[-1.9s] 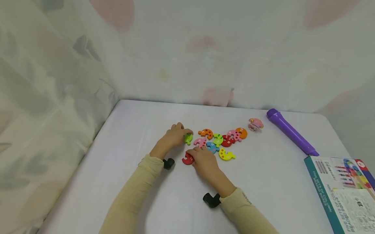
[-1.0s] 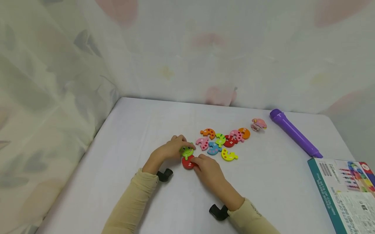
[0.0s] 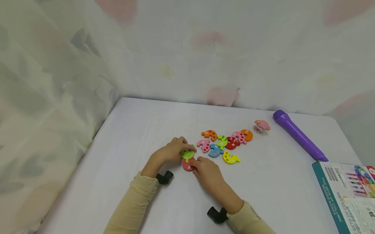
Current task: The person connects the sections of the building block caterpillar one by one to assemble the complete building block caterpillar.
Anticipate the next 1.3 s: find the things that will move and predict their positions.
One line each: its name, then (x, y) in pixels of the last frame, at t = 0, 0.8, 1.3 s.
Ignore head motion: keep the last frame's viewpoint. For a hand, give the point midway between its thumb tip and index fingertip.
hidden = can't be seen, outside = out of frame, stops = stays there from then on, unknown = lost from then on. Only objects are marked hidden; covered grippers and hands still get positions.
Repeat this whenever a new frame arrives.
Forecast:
right hand: (187, 170) (204, 143) (203, 137)

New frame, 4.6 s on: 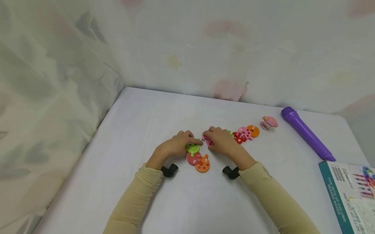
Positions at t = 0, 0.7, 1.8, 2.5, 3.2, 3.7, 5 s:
light pink dotted block: (207, 140) (209, 151) (209, 154) stops
green striped block: (230, 134) (230, 134) (230, 134) (230, 134) (228, 136) (227, 135) (218, 143)
blue caterpillar block: (220, 145) (220, 145) (220, 145) (220, 145) (220, 145) (220, 145) (211, 138)
right hand: (201, 142) (202, 153) (203, 156) (203, 157) (221, 141) (222, 137) (210, 143)

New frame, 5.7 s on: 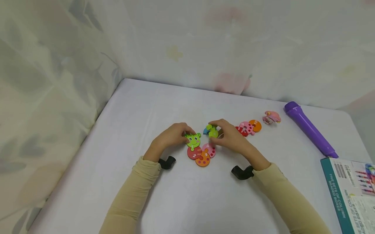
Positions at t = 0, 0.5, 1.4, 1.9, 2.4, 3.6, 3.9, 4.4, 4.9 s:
green striped block: (213, 132) (209, 128) (214, 141) stops
blue caterpillar block: (207, 131) (204, 128) (211, 124) (211, 124) (211, 126) (224, 147) stops
right hand: (205, 132) (202, 129) (207, 144) (207, 143) (204, 128) (219, 148) (219, 149) (219, 150) (235, 147)

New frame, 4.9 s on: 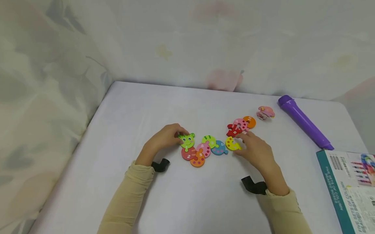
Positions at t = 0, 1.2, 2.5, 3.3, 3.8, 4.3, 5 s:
yellow dotted block: (233, 145) (235, 149) (227, 155) stops
dark red striped block: (234, 131) (234, 131) (234, 131) (234, 131) (233, 130) (233, 135) (233, 146)
right hand: (230, 146) (230, 150) (223, 158) (227, 146) (230, 133) (227, 139) (227, 146)

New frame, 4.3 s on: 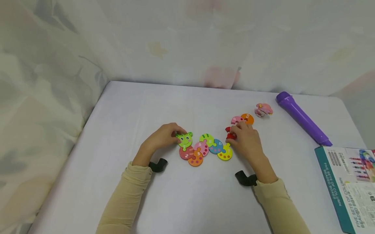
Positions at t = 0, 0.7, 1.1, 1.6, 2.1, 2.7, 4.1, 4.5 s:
dark red striped block: (231, 134) (231, 144) stops
pink dotted block: (237, 120) (237, 120) (237, 120) (237, 120) (236, 123) (237, 134) (237, 138) (237, 138)
right hand: (225, 137) (225, 145) (224, 146) (234, 136) (232, 122) (232, 136) (240, 126) (240, 125)

